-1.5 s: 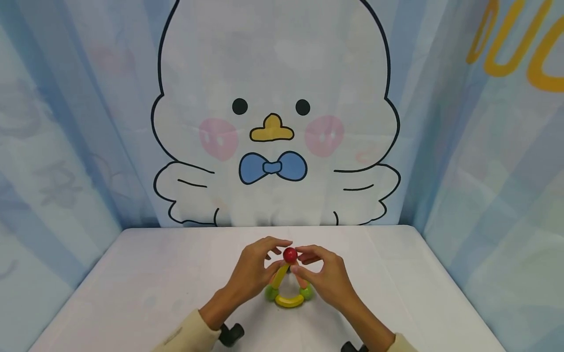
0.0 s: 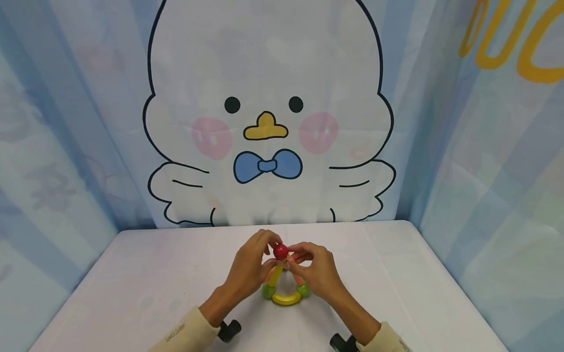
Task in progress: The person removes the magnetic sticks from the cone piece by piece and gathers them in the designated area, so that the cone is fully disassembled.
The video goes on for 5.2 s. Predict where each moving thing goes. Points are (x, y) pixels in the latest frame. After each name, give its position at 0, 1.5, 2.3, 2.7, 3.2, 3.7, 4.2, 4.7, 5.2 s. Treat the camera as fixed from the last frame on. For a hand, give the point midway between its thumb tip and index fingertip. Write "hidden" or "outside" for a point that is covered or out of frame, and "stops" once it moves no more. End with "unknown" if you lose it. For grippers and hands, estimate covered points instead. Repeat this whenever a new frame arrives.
red magnetic ball: (281, 251) (223, 258) stops
straight yellow magnetic stick: (277, 274) (277, 274) (277, 274) (277, 274) (277, 274) (276, 272) (273, 272) (263, 276) (249, 282)
left hand: (283, 251) (226, 258) (221, 263) (226, 258) (267, 266) (283, 261) (281, 261) (268, 264) (249, 276)

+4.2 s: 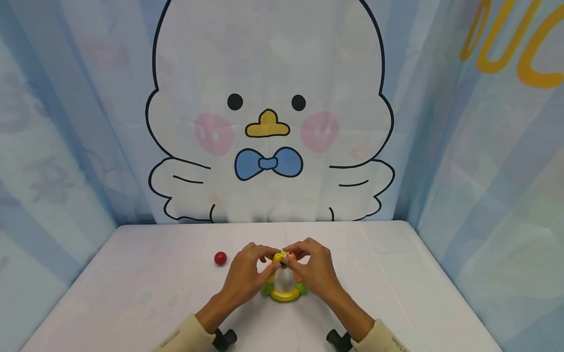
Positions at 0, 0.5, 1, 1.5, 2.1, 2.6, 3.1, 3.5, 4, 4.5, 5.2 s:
straight yellow magnetic stick: (274, 268) (265, 271) (252, 276) (246, 286) (250, 290) (256, 291) stops
straight yellow magnetic stick: (284, 254) (284, 254) (284, 254) (284, 254) (284, 254) (284, 254) (287, 256) (286, 262) (287, 273) (288, 277) (289, 277)
left hand: (281, 258) (268, 260) (249, 272) (239, 287) (243, 289) (274, 259) (287, 253) (287, 259) (287, 277) (290, 287) (290, 288)
right hand: (286, 254) (287, 254) (287, 255) (287, 255) (287, 255) (287, 254) (288, 255) (291, 255) (291, 256) (291, 256) (303, 257)

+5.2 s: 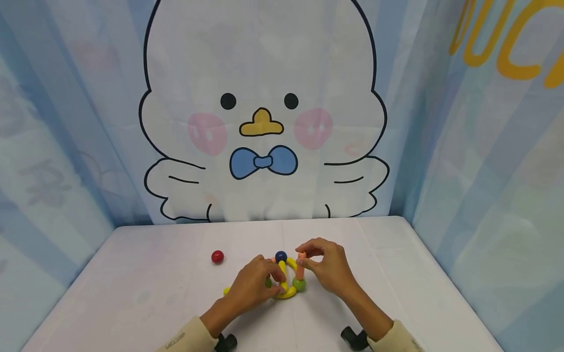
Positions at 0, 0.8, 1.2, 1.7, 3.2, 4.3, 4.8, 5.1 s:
straight yellow magnetic stick: (227, 291) (227, 291) (227, 291) (227, 291) (240, 289) (221, 286) (201, 275) (202, 273)
straight orange magnetic stick: (300, 267) (315, 273) (320, 278) (322, 285) stops
left hand: (286, 285) (286, 285) (286, 285) (286, 285) (251, 289) (230, 286) (210, 275) (210, 273)
right hand: (298, 255) (323, 265) (331, 274) (333, 284) (265, 282) stops

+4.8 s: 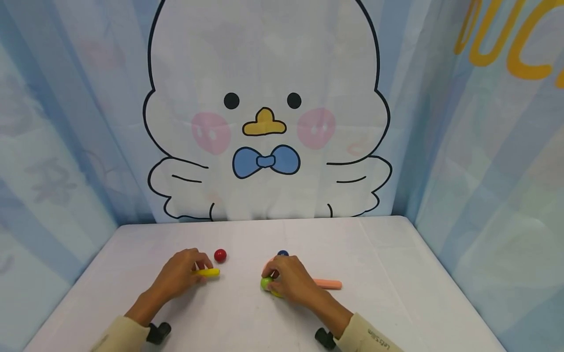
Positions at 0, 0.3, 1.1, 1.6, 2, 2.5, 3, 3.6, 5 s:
straight yellow magnetic stick: hidden hidden hidden (286, 278) (286, 278) (286, 276) (287, 275) (275, 267) (266, 265)
left hand: (212, 273) (213, 271) (214, 269) (233, 267) (262, 277) (287, 284) (288, 283) (270, 270) (263, 267)
right hand: (267, 282) (267, 281) (267, 280) (275, 263) (285, 252) stops

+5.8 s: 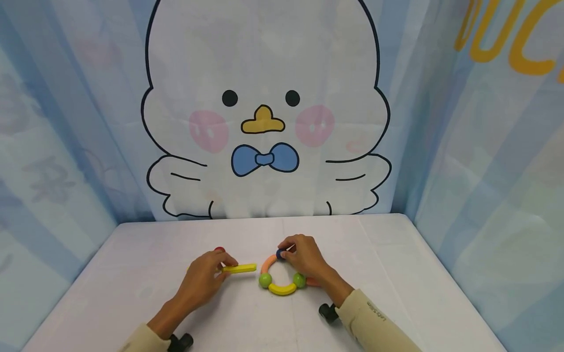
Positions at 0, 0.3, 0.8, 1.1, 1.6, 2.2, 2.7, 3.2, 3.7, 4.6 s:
straight yellow magnetic stick: (240, 268) (228, 275) (213, 284) (211, 286) stops
straight orange magnetic stick: (312, 283) (312, 283) (312, 283) (312, 283) (312, 283) (312, 283) (312, 283) (312, 283) (321, 283) (330, 287)
left hand: (237, 270) (225, 275) (211, 282) (208, 285) (209, 284) (230, 277) (264, 275) (294, 279) (303, 281) (303, 280)
right hand: (282, 250) (281, 250) (281, 250) (282, 251) (282, 250) (286, 248) (298, 257) (309, 272) (315, 282) (324, 284)

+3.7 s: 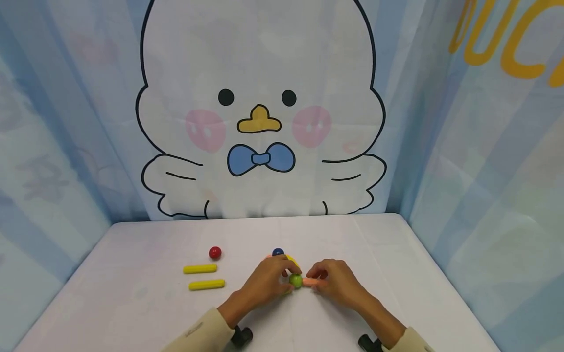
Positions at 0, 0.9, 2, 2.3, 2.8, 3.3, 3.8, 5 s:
straight orange magnetic stick: (316, 283) (326, 286) (358, 278) stops
left hand: (299, 280) (299, 279) (300, 279) (294, 276) (270, 276) (271, 282) (274, 285) (275, 285)
right hand: (311, 281) (320, 284) (354, 275) (344, 271) (305, 281) (282, 287) (278, 292) (285, 280)

